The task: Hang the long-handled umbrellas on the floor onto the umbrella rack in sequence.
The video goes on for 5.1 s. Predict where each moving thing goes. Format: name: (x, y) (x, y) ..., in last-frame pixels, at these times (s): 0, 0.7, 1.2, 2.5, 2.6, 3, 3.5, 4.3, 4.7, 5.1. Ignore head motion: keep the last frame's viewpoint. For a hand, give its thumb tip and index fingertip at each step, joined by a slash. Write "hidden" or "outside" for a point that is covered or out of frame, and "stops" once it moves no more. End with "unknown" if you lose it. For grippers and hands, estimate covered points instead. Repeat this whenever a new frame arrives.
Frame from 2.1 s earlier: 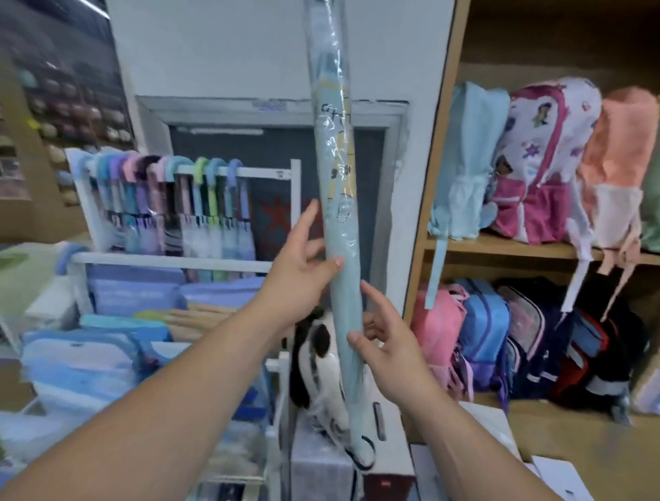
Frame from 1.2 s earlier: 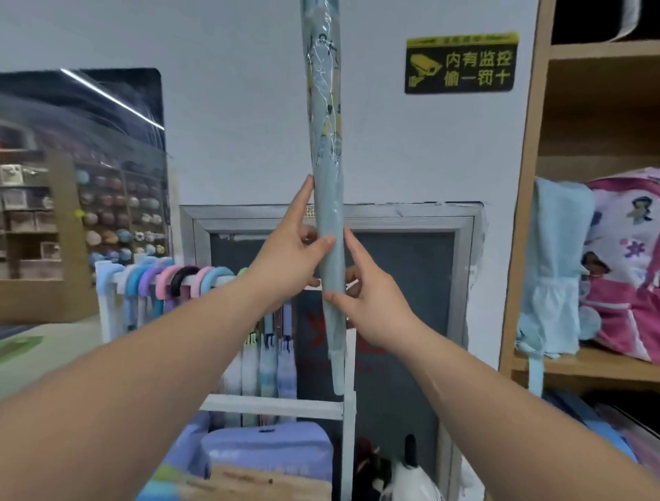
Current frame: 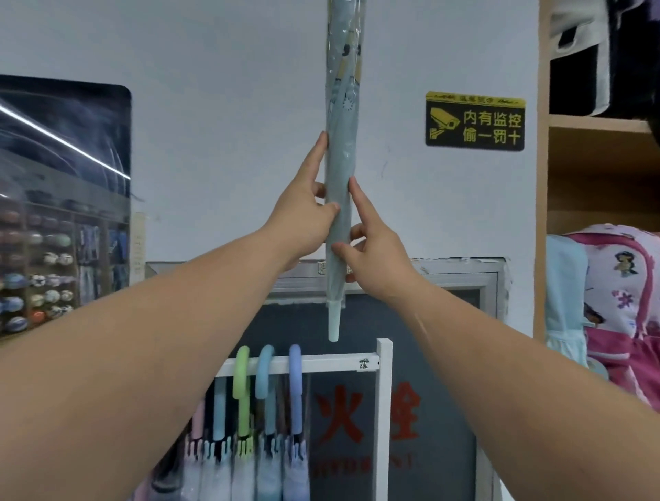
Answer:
mint green long umbrella with Korean lettering: (344, 36) (333, 152) (330, 201) (325, 307) (324, 326) (326, 371) (323, 412) (325, 427) (325, 449) outside
left hand: (335, 205)/(325, 131) (333, 266)/(314, 212) (332, 293)/(315, 237) (318, 290)/(310, 247) (314, 281)/(307, 242) (322, 295)/(310, 252) (322, 307)/(317, 269) (327, 324)/(325, 278) (320, 336)/(320, 290) (303, 393)/(300, 336)
right hand: (335, 239)/(352, 174) (329, 321)/(343, 258) (332, 269)/(340, 230) (323, 276)/(344, 223) (322, 293)/(341, 238) (328, 286)/(339, 249) (329, 312)/(326, 283) (342, 254)/(338, 233) (327, 283)/(329, 259) (312, 363)/(312, 329)

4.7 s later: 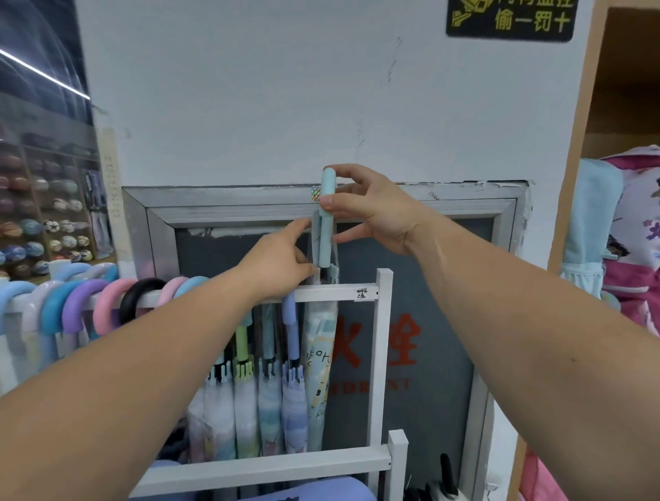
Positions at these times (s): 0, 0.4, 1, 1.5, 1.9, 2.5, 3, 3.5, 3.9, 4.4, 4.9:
mint green long umbrella with Korean lettering: (319, 372) (326, 424) (312, 439) (324, 428) stops
left hand: (316, 266)/(317, 218) (298, 321)/(295, 267) (282, 319)/(285, 266) (290, 332)/(280, 255) (304, 389)/(299, 291) outside unknown
right hand: (321, 205)/(324, 180) (305, 291)/(308, 258) (305, 315)/(303, 271) (313, 311)/(320, 259) (384, 376)/(380, 309) outside unknown

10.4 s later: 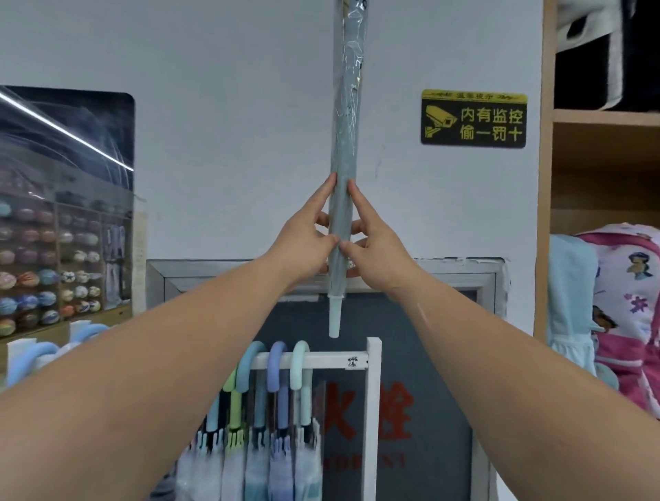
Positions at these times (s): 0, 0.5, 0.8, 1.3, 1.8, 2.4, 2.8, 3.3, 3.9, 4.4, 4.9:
mint green long umbrella with duck print: (351, 46) (335, 122) (352, 144) (344, 186) (338, 212) (340, 270) (342, 294) (348, 319) (341, 355) (342, 405) (341, 417)
left hand: (337, 234)/(339, 170) (340, 283)/(336, 223) (344, 299)/(339, 240) (340, 272)/(329, 225) (349, 297)/(325, 238) (334, 272)/(324, 230) (341, 298)/(329, 246) (341, 285)/(333, 243) (334, 298)/(323, 250) (343, 311)/(335, 264) (339, 321)/(340, 281)
right hand: (340, 234)/(348, 175) (341, 283)/(347, 232) (344, 305)/(354, 248) (343, 335)/(342, 280) (339, 265)/(351, 216) (340, 313)/(350, 259) (342, 276)/(355, 226) (349, 303)/(368, 247) (343, 334)/(355, 278) (344, 315)/(353, 273) (376, 228)/(366, 228)

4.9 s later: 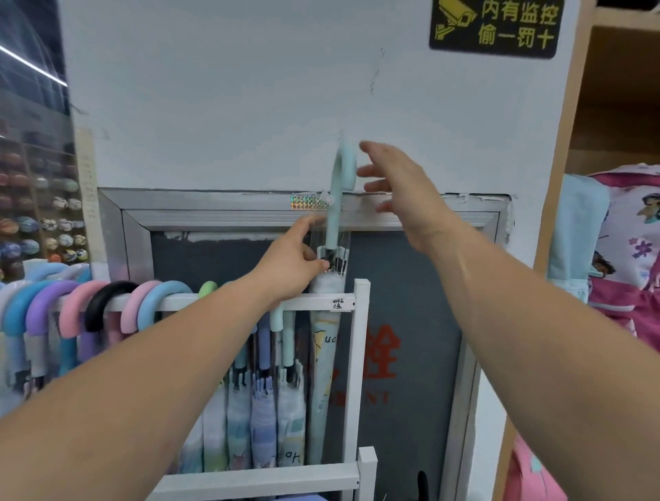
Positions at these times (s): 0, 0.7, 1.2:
mint green long umbrella with duck print: (324, 358) (321, 404) (328, 458)
left hand: (324, 261)/(326, 217) (312, 288)/(307, 263) (300, 311)/(292, 272)
right hand: (369, 150)/(358, 152) (332, 239)/(333, 209) (325, 315)/(324, 281)

